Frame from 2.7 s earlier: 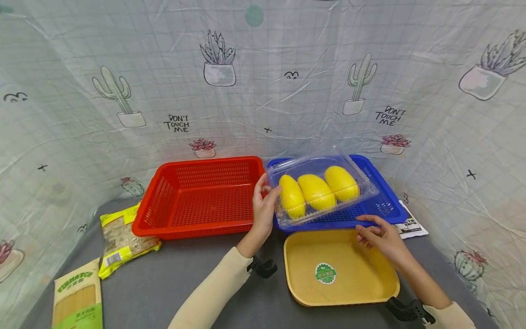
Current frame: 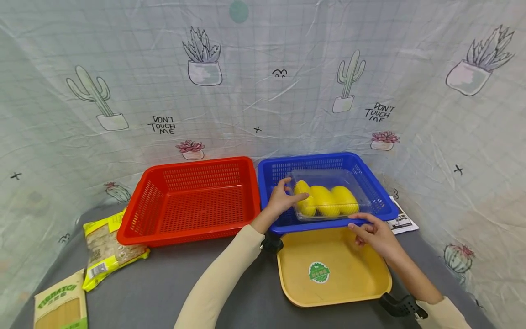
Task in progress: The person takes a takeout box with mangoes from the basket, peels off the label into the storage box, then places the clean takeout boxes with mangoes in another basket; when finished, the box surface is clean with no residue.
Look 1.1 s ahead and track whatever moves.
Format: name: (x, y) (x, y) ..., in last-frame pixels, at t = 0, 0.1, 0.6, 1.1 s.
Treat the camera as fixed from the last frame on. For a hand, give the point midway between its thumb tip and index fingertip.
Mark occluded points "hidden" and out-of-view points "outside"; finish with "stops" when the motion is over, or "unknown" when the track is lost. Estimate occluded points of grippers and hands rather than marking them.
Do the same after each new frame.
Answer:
left hand: (297, 186) (298, 188) (296, 191) (295, 196)

